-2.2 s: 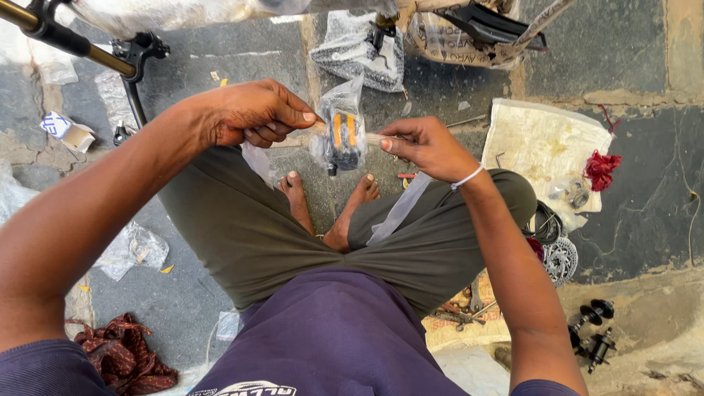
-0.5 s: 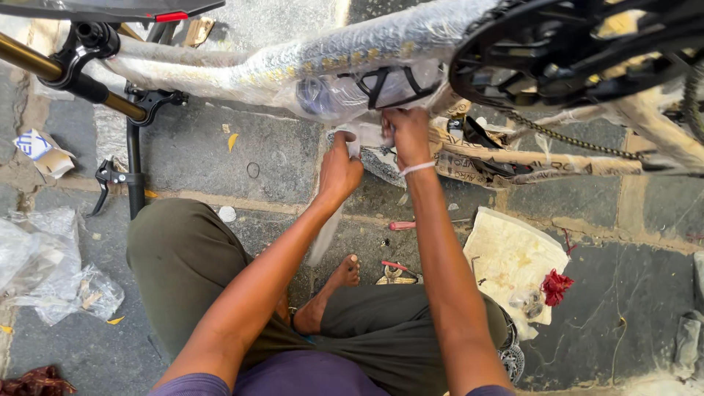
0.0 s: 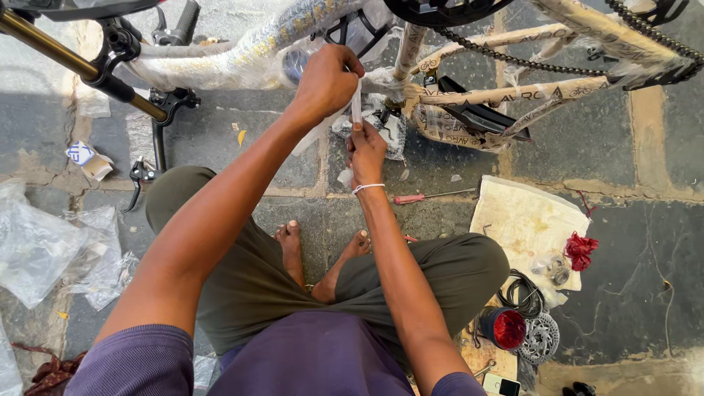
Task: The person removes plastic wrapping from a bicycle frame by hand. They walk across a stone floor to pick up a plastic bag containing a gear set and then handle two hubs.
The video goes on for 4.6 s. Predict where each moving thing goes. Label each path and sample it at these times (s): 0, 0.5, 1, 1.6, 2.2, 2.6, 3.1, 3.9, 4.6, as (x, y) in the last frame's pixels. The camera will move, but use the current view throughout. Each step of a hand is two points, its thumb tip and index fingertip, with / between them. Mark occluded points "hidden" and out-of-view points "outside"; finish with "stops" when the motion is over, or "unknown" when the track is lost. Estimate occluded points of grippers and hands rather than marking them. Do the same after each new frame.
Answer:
translucent plastic strip: (356, 105) (374, 93) (361, 87) (339, 94) (353, 112) (353, 119) (351, 101) (353, 109) (346, 105)
left hand: (347, 76)/(358, 70) (342, 69)/(351, 65) (356, 71)/(365, 67) (293, 86)/(294, 79) (313, 57)/(315, 45) (311, 66)/(309, 55) (327, 137)/(326, 133) (346, 73)/(357, 79) (351, 133)/(350, 127)
right hand: (357, 126)/(349, 125) (400, 107)/(398, 112) (354, 104)/(372, 97) (352, 82)/(347, 101) (356, 86)/(351, 94) (355, 90)/(354, 92) (350, 118)/(347, 125) (362, 103)/(363, 105) (353, 113)/(352, 112)

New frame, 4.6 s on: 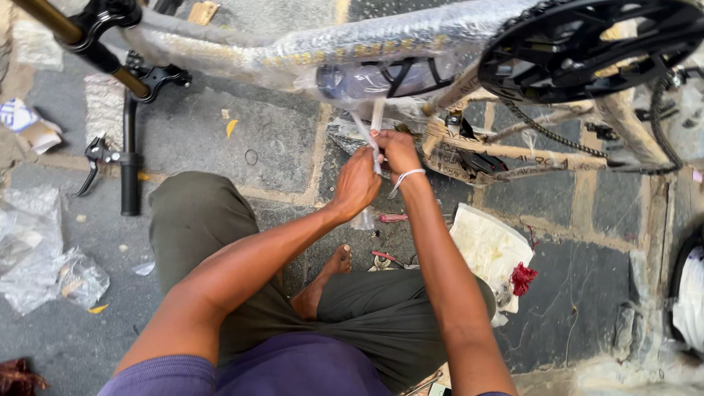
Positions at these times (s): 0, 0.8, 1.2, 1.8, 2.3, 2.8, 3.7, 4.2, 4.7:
translucent plastic strip: (371, 130) (371, 134) (371, 131) (376, 123) (391, 118) (388, 121) (372, 111) (371, 114) (383, 101)
left hand: (376, 164)/(374, 156) (388, 139)/(389, 127) (380, 144)/(377, 139) (387, 116)/(384, 110) (387, 142)/(390, 132) (352, 144)/(363, 116) (390, 132)/(386, 130) (354, 114)/(352, 113) (381, 100)/(377, 108)
right hand: (372, 137)/(371, 135) (384, 113)/(383, 110) (380, 124)/(379, 123) (378, 121)/(373, 112) (410, 142)/(409, 139) (395, 114)/(387, 114) (376, 107)/(381, 108) (388, 108)/(388, 113) (390, 110)/(391, 102)

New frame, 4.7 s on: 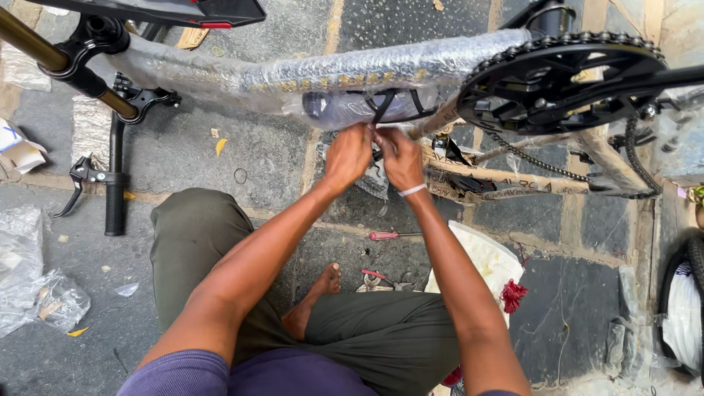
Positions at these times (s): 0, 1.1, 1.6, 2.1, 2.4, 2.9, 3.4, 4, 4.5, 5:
translucent plastic strip: (372, 131) (365, 146) (373, 140) (366, 135) (362, 141) (378, 147) (385, 144) (390, 149) (377, 139) (368, 138)
left hand: (370, 130)/(366, 137) (367, 161)/(361, 168) (374, 167)/(377, 157) (364, 134)/(368, 139) (369, 156)/(362, 155) (385, 166)/(385, 154) (391, 148)/(387, 142) (385, 147)/(378, 148) (374, 139)/(379, 141) (362, 143)/(366, 130)
right hand: (379, 139)/(380, 131) (379, 117)/(385, 117) (374, 138)/(368, 149) (381, 139)/(381, 134) (367, 132)/(369, 131) (377, 135)/(373, 127) (388, 144)/(391, 133) (408, 142)/(393, 143) (376, 146)/(378, 141) (369, 139)/(371, 130)

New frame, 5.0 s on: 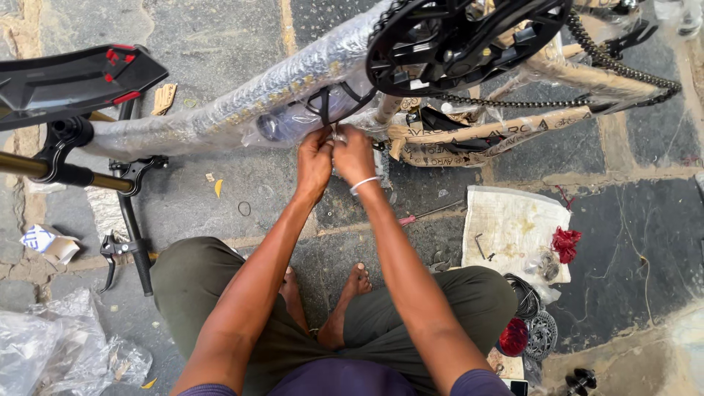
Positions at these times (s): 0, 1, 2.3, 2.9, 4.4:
translucent plastic strip: (336, 132) (323, 143) (310, 144) stops
left hand: (331, 139)/(332, 125) (318, 177)/(313, 164) (301, 160)/(306, 160) (309, 215)/(304, 196) (223, 140)/(252, 123)
right hand: (337, 133)/(337, 123) (338, 111)/(342, 108) (359, 266)/(363, 247) (536, 328)/(552, 314) (456, 281)/(464, 277)

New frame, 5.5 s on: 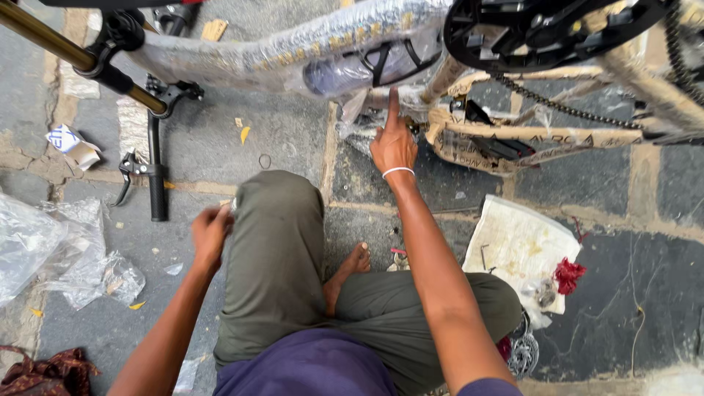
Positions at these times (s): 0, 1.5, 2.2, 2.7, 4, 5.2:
translucent plastic strip: (353, 107) (353, 107) (353, 107) (353, 107) (352, 108) (373, 100)
left hand: (225, 210)/(229, 214) (217, 233)/(219, 236) (221, 230)/(224, 233) (220, 231)/(224, 234) (330, 13)/(337, 23) (380, 117)/(379, 103)
right hand: (382, 131)/(400, 88) (387, 134)/(399, 91) (382, 131)/(397, 96) (388, 119)/(396, 110) (355, 114)/(365, 103) (354, 201)/(357, 193)

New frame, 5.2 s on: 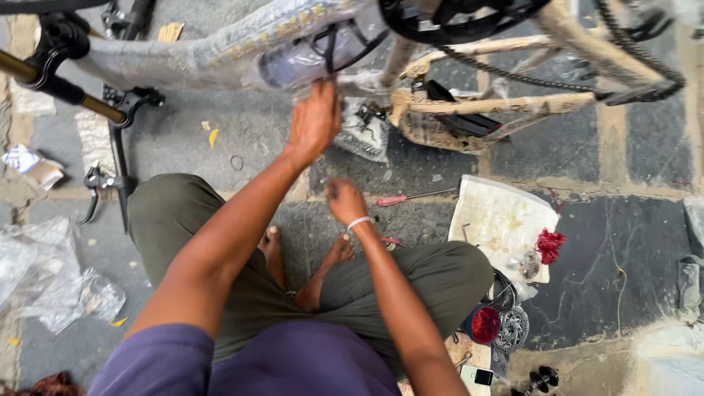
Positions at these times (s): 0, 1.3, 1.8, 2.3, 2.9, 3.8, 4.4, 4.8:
translucent plastic strip: (328, 86) (324, 87) (317, 89) (310, 92) (351, 85) (344, 82) (296, 92) (350, 86)
left hand: (339, 103)/(337, 90) (326, 82)/(322, 89) (334, 93)/(331, 88) (351, 91)/(341, 90) (345, 86)/(346, 76) (331, 89)/(340, 73) (344, 81)/(335, 85) (340, 79)/(339, 73)
right hand: (326, 192)/(328, 183) (339, 156)/(344, 142) (305, 143)/(308, 132) (328, 177)/(330, 172) (316, 188)/(318, 180) (319, 200)/(322, 194) (318, 201)/(321, 196) (330, 209)/(334, 206)

